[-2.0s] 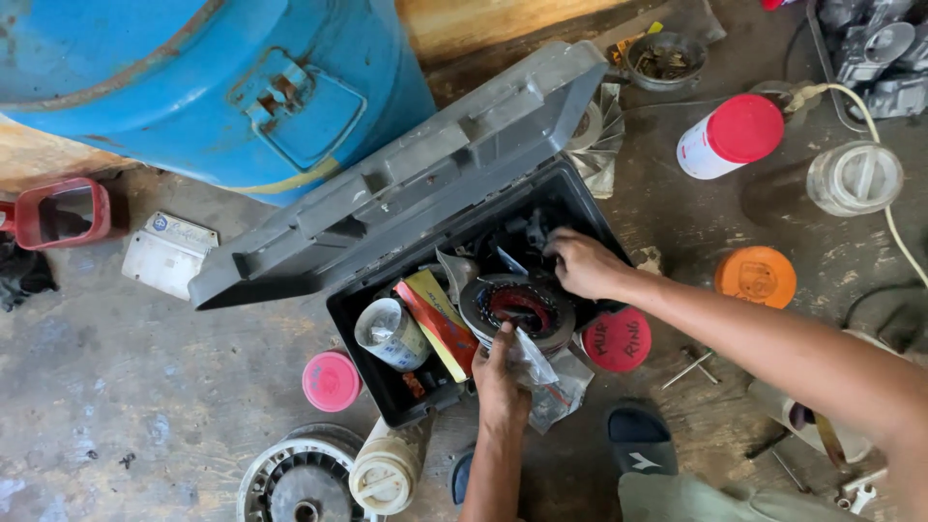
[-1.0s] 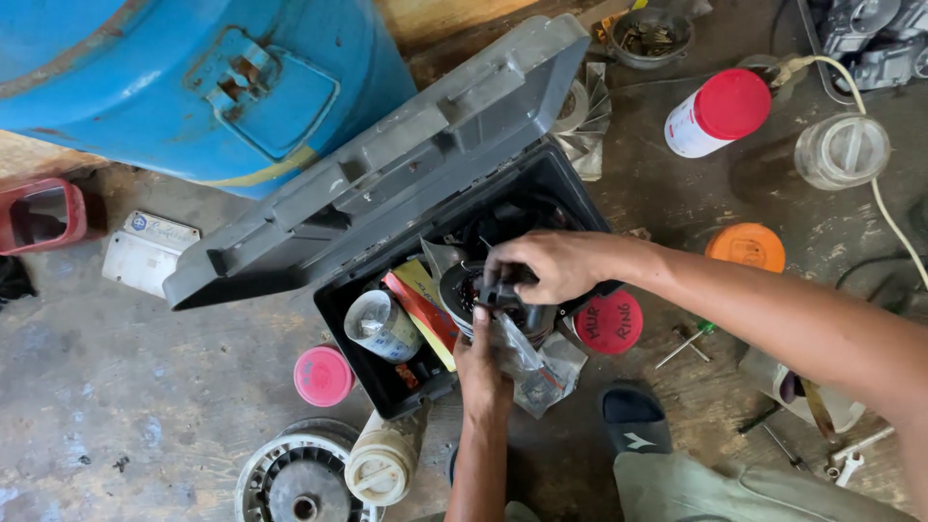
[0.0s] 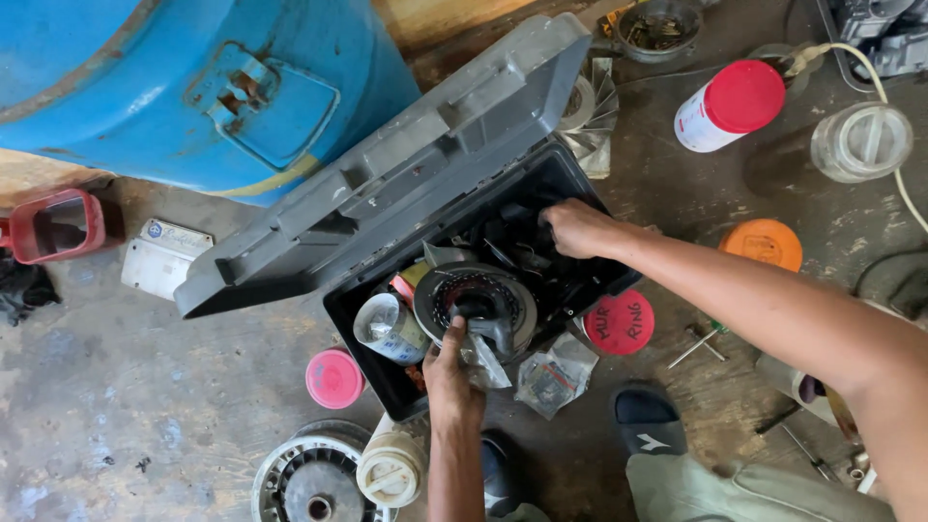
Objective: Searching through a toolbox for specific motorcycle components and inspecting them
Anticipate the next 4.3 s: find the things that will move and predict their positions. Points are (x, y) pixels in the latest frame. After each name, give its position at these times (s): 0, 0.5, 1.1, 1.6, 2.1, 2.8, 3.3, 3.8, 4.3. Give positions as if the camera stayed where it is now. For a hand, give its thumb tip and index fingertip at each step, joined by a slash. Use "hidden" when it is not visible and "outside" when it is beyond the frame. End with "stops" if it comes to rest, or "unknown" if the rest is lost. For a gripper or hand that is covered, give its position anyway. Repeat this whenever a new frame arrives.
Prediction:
right hand: (559, 235)/(550, 233) (565, 261)/(544, 238) (546, 247)/(549, 236) (522, 226)/(527, 221) (560, 274)/(545, 249) (497, 227)/(519, 225) (486, 221)/(506, 214) (524, 219)/(527, 225) (550, 255)/(549, 258)

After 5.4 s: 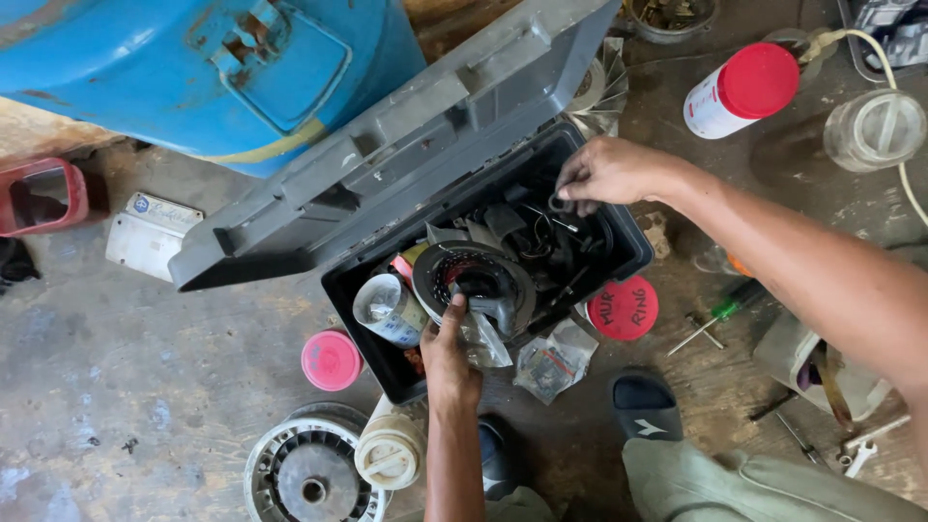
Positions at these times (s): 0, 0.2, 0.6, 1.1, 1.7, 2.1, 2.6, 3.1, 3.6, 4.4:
round metal ring assembly with red parts: (474, 289) (472, 289) (469, 288) (467, 289) (464, 293) (464, 294) (463, 293) (460, 292) stops
grey and black intake elbow: (489, 300) (487, 301) (482, 301) (480, 301) (476, 306) (476, 305) (474, 307) (472, 307) (468, 307) (464, 308)
small clear plastic bag: (487, 342) (486, 343) (481, 343) (478, 343) (474, 350) (473, 349) (472, 351) (468, 350) (463, 352) (460, 353)
blue and white seal packet: hidden hidden hidden (498, 234) (503, 213) (534, 177) (536, 171) (530, 174) (522, 178) (522, 178)
left hand: (456, 295)/(459, 304) (455, 296)/(458, 304) (451, 295)/(454, 306) (449, 295)/(451, 306) (445, 299)/(447, 309) (444, 302)/(446, 308) (442, 301)/(446, 308) (441, 300)/(443, 308) (437, 302)/(440, 310) (433, 304)/(435, 310)
right hand: (567, 195)/(560, 196) (566, 196)/(562, 192) (526, 245)/(490, 213) (555, 227)/(542, 212) (532, 216)/(531, 213) (558, 186)/(567, 189) (569, 170)/(549, 152) (542, 180)/(535, 180) (524, 251)/(535, 245) (527, 295)/(527, 269)

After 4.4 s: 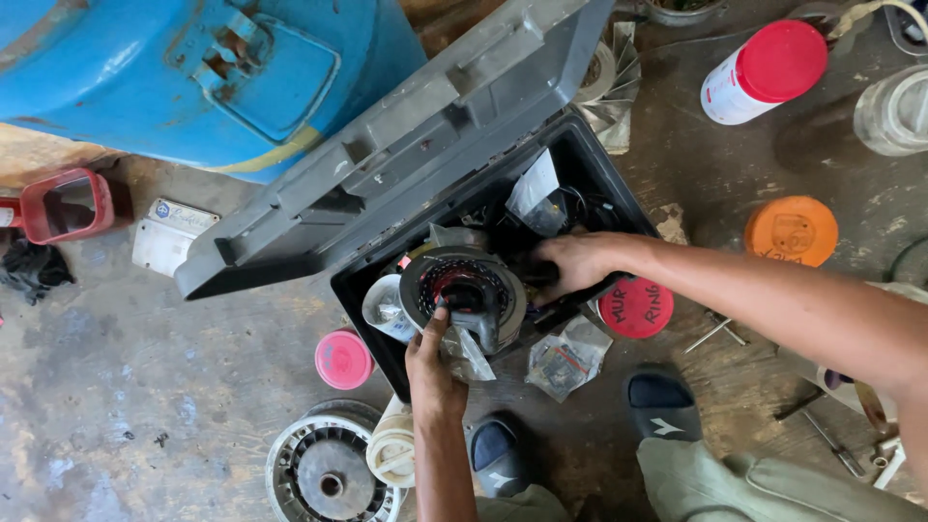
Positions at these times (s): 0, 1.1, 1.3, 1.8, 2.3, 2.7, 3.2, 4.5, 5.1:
blue and white seal packet: (532, 183) (532, 183) (532, 183) (532, 183) (532, 183) (532, 183) (537, 180) (664, 139) (652, 211)
bunch of clear zip bags with small parts: (547, 215) (556, 204) (556, 199) (551, 196) (552, 195) (576, 151) (531, 213) (728, 130) (685, 172)
right hand: (538, 295)/(539, 268) (573, 154)/(560, 166) (569, 144)/(557, 158) (563, 145)/(560, 156) (555, 143)/(548, 156) (599, 110)/(585, 118) (551, 212)/(532, 195) (692, 117)/(690, 83) (679, 161)/(676, 149)

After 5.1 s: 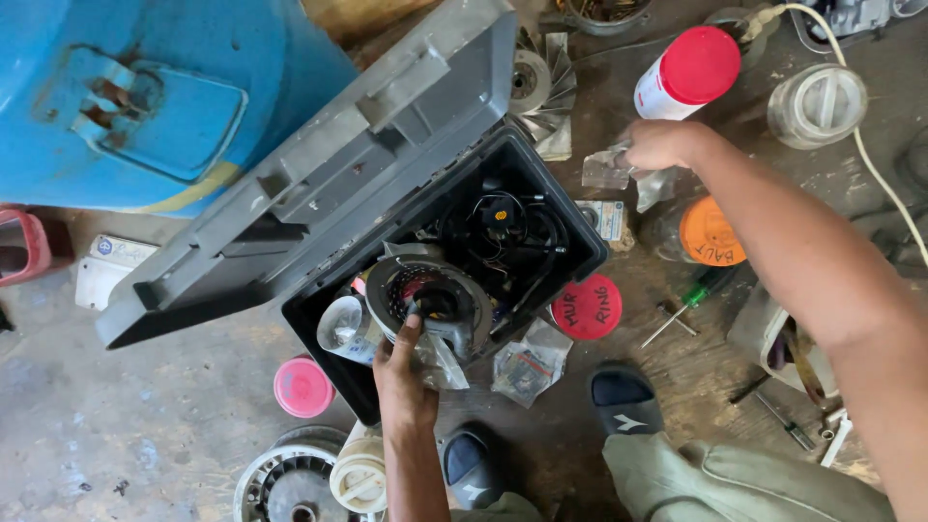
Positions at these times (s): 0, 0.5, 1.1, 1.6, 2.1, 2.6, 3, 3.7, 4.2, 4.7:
bunch of clear zip bags with small parts: (632, 174) (609, 170) (595, 156) stops
right hand: (625, 164)/(623, 153) (600, 165)/(628, 131) (523, 240)/(490, 216) (527, 297)/(506, 257) (512, 275)/(496, 234) (505, 267)/(506, 234) (494, 196)/(504, 207) (503, 190)/(501, 187) (505, 245)/(492, 229) (527, 244)/(507, 224)

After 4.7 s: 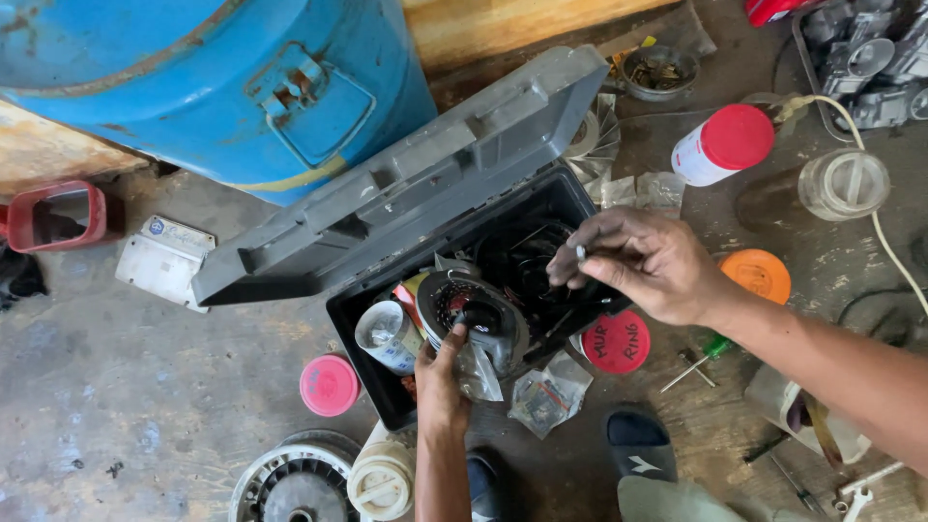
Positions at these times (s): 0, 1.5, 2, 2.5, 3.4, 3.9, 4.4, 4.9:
thin metal wire ring: hidden hidden (525, 267) (526, 234) (530, 221) (530, 221) hidden hidden
left hand: (456, 332)/(458, 326) (452, 335)/(454, 325) (451, 337)/(452, 325) (449, 333)/(447, 333) stops
right hand: (590, 265)/(574, 245) (549, 312)/(535, 294) (544, 283)/(540, 279) (546, 221)/(540, 210) (545, 275)/(529, 278) (522, 268)/(515, 263) (543, 224)/(538, 221) (539, 272)/(524, 247)

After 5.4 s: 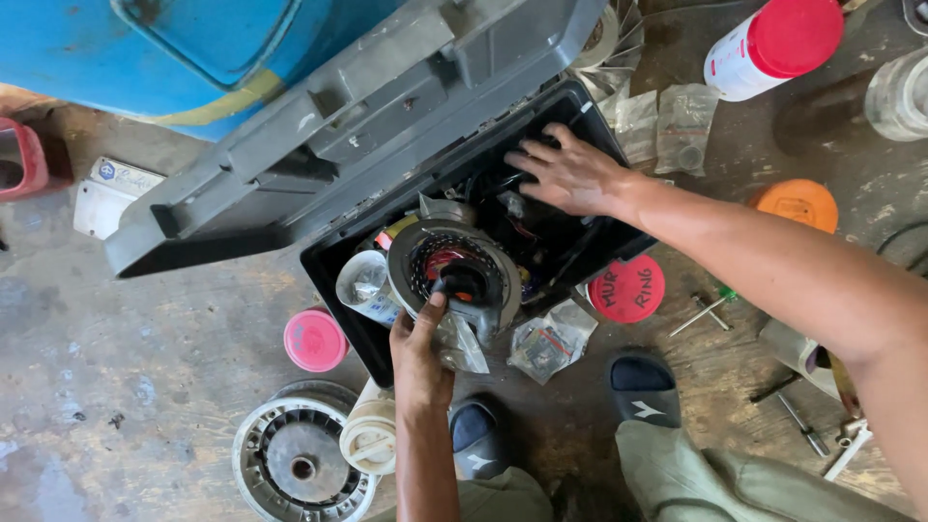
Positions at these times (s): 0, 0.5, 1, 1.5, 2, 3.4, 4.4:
round metal ring assembly with red parts: (454, 276) (452, 275) (417, 272) (533, 179) (529, 159) (569, 143) (569, 180)
grey and black intake elbow: (471, 297) (468, 297) (437, 293) (527, 219) (526, 195) hidden hidden
small clear plastic bag: (461, 345) (459, 344) (430, 344) (499, 260) (500, 228) hidden hidden
left hand: (436, 295)/(435, 294) (436, 298)/(434, 297) (400, 292)/(401, 284) (499, 210)/(492, 201) (519, 179)/(506, 176) (492, 240)/(493, 226) (504, 200)/(499, 182)
right hand: (532, 187)/(531, 183) (544, 199)/(519, 198) (518, 190)/(506, 182) (559, 173)/(572, 125) (556, 159)/(573, 103) (595, 74)/(599, 116) (573, 103)/(583, 132)

